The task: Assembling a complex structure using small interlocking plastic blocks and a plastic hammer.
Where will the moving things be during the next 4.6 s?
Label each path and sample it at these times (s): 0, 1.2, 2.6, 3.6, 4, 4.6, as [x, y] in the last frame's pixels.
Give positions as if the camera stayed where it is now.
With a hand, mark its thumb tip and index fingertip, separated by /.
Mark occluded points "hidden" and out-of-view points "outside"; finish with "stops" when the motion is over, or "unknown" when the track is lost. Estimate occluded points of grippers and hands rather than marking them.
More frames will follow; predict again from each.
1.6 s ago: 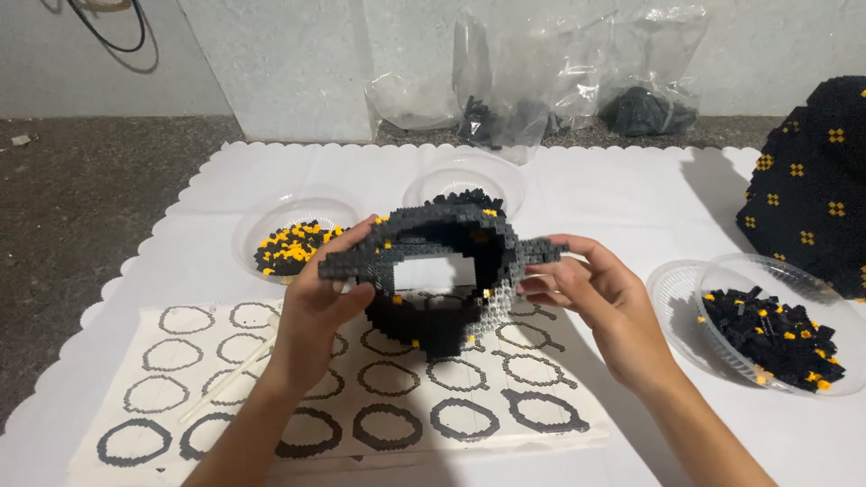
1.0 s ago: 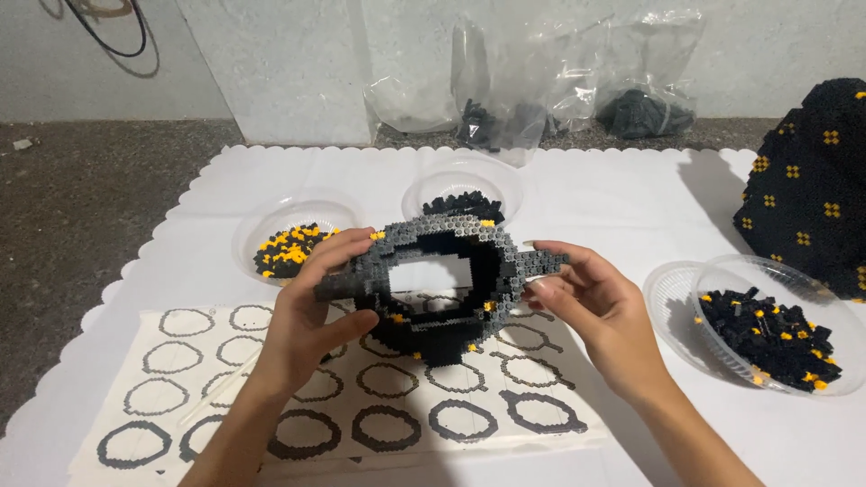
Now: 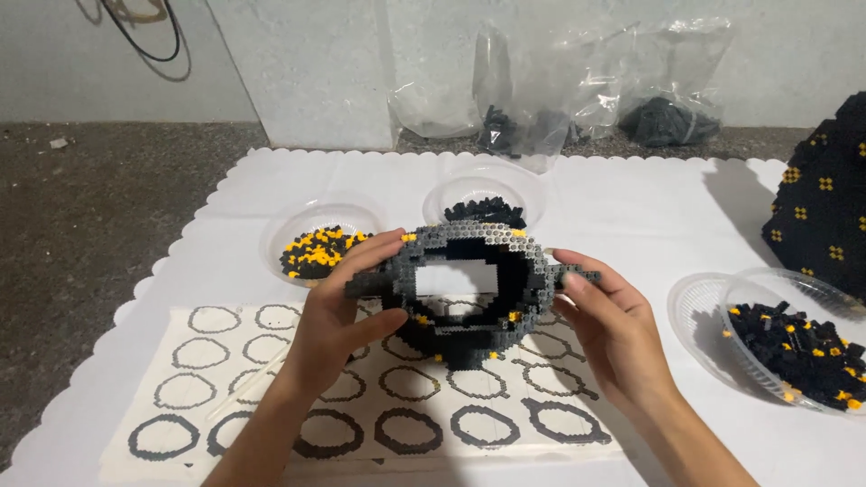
tiny black block: hidden [586, 311] [598, 269] [594, 274] [598, 278] [593, 283]
left hand: [406, 314]/[404, 249] [395, 318]/[400, 253] [393, 317]/[400, 258] [585, 276]/[583, 274] [588, 273]/[579, 281] [585, 277]/[592, 278]
right hand: [570, 282]/[552, 257] [582, 318]/[572, 306] [613, 276]/[600, 258] [598, 292]/[596, 269] [598, 296]/[596, 272] [578, 314]/[576, 266]

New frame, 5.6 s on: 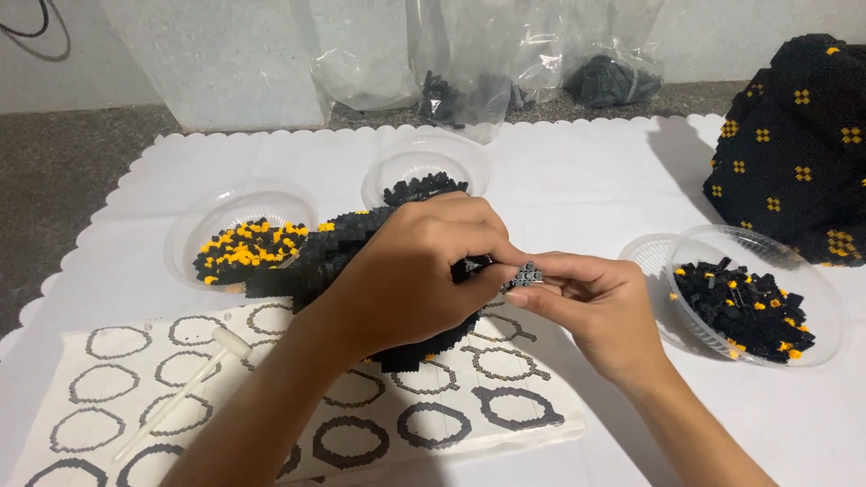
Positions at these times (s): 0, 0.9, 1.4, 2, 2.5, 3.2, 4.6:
left hand: [513, 263]/[516, 268] [516, 265]/[520, 269] [517, 266]/[515, 280] [512, 272]/[504, 289] [513, 269]/[501, 291] [518, 267]/[519, 280] [512, 267]/[501, 287]

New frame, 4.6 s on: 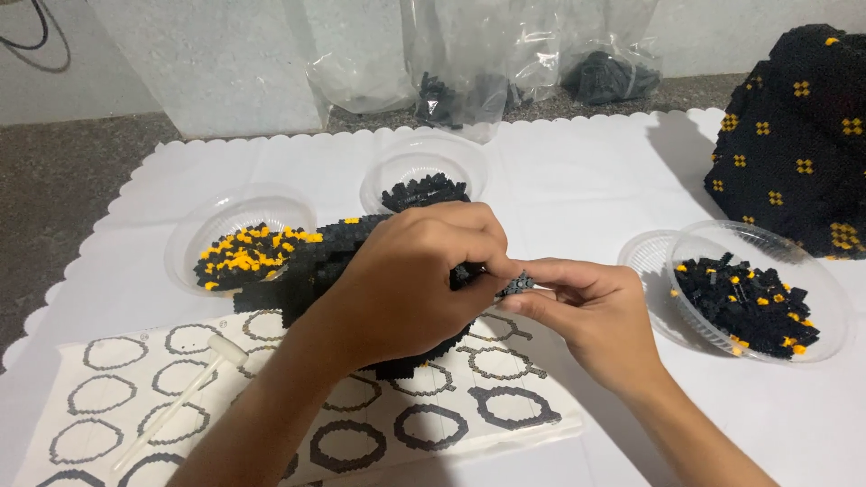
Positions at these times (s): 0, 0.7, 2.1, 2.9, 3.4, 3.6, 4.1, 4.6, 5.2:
hollow black and yellow block structure: [376, 294] [390, 301] [390, 306] [387, 307] [383, 310] [381, 308] [383, 313] [376, 312] [372, 314]
small white plastic hammer: [187, 394] hidden [473, 318] [450, 315] [456, 324] [456, 321] [417, 244] [452, 163] [452, 171]
left hand: [503, 272]/[492, 292] [377, 258]/[387, 217] [414, 393]/[410, 378] [385, 400]/[388, 363] [388, 398]/[392, 366] [387, 396]/[392, 356] [334, 317]/[356, 309] [398, 219]/[398, 230] [400, 226]/[402, 232]
right hand: [507, 305]/[505, 273] [502, 308]/[489, 263] [508, 312]/[496, 276] [509, 317]/[500, 283] [507, 323]/[497, 285] [506, 321]/[499, 291] [507, 324]/[496, 290] [507, 339]/[484, 302] [503, 340]/[496, 301]

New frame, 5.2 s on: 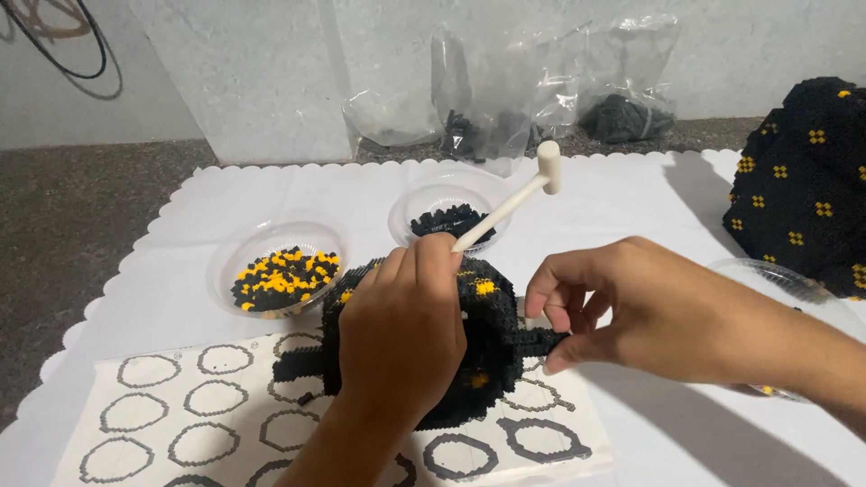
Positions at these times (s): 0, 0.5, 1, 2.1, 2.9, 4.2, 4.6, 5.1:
hollow black and yellow block structure: [425, 340] [425, 339] [421, 323] [436, 282] [436, 282] [436, 282] [435, 285] [431, 293]
small white plastic hammer: [505, 207] [505, 209] [510, 292] [506, 273] [624, 369] hidden [236, 376] [236, 376]
zigzag black block piece: [545, 342] [549, 336] [588, 275] [584, 296] [625, 313] [578, 289] [581, 275] [589, 271]
left hand: [450, 256]/[449, 262] [451, 254]/[450, 262] [512, 261]/[428, 261] [543, 262]/[575, 262] [613, 306]/[619, 338] [320, 304]/[319, 285] [434, 334]/[416, 312] [442, 352]/[443, 330]
right hand: [544, 371]/[536, 332] [545, 358]/[548, 334] [609, 301]/[606, 276] [614, 326]/[622, 273] [634, 334]/[632, 304] [615, 290]/[603, 276] [615, 282]/[602, 268] [624, 281]/[613, 261]

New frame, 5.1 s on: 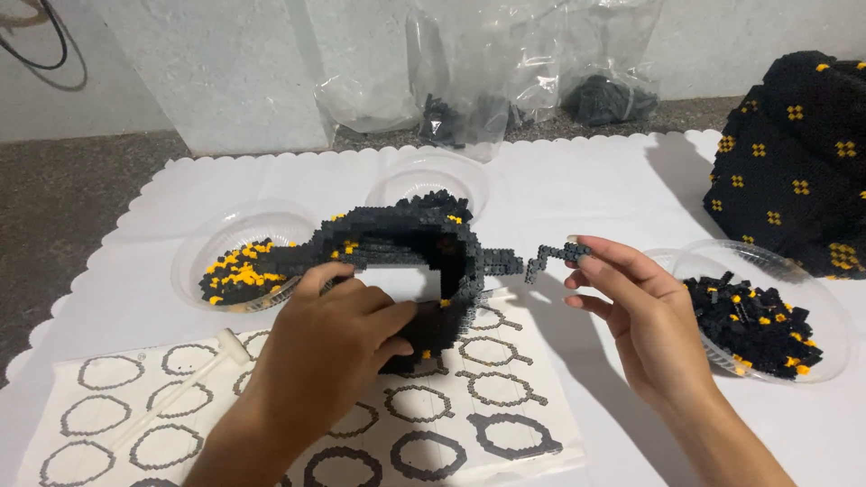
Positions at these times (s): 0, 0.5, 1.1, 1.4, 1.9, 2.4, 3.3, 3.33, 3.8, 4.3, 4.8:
zigzag black block piece: [555, 257] [514, 279] [499, 281] [499, 279] [496, 277] [496, 277] [495, 277] [494, 276] [494, 275] [509, 265] [504, 267]
left hand: [405, 345]/[404, 323] [394, 356]/[406, 336] [391, 345]/[405, 333] [389, 344]/[405, 335] [391, 344]/[406, 335] [393, 346]/[405, 336] [389, 346]/[407, 337] [388, 345]/[406, 337] [395, 361]/[408, 337] [404, 356]/[407, 341] [434, 340]/[468, 305]
right hand: [589, 266]/[579, 246] [543, 292]/[546, 269] [527, 294]/[524, 274] [524, 298]/[524, 280] [522, 297]/[519, 276] [524, 288]/[522, 276] [522, 287]/[520, 282] [522, 286]/[519, 282] [522, 282]/[517, 267] [542, 269]/[537, 254] [536, 272]/[532, 260]

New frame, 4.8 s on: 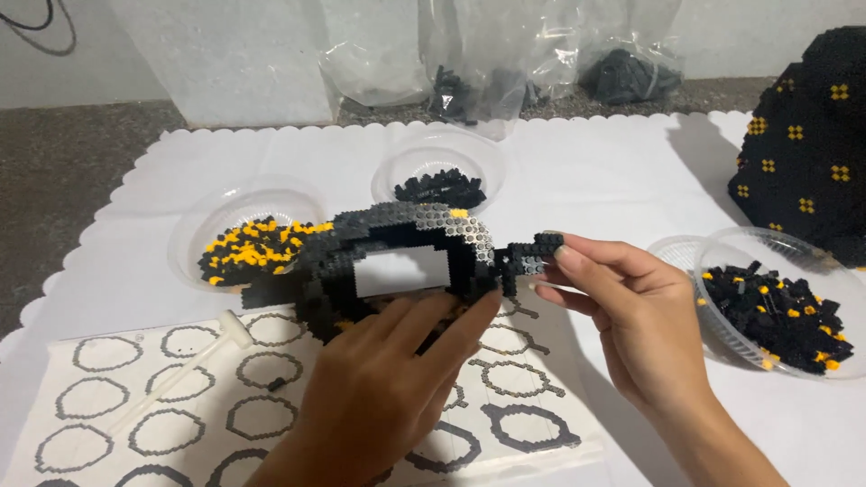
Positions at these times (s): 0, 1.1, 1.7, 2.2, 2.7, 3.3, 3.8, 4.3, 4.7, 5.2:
left hand: [455, 335]/[496, 297] [452, 336]/[493, 314] [477, 336]/[472, 288] [472, 336]/[471, 285] [470, 333]/[487, 291] [473, 333]/[494, 296] [492, 330]/[496, 294] [488, 331]/[495, 292] [490, 335]/[494, 301] [497, 312]/[476, 284]
right hand: [565, 260]/[560, 247] [570, 275]/[561, 260] [565, 274]/[563, 257] [560, 270]/[559, 250] [558, 270]/[559, 250] [556, 269]/[555, 248] [554, 268]/[546, 246] [529, 258]/[505, 243] [531, 265]/[512, 248] [527, 276]/[513, 246]

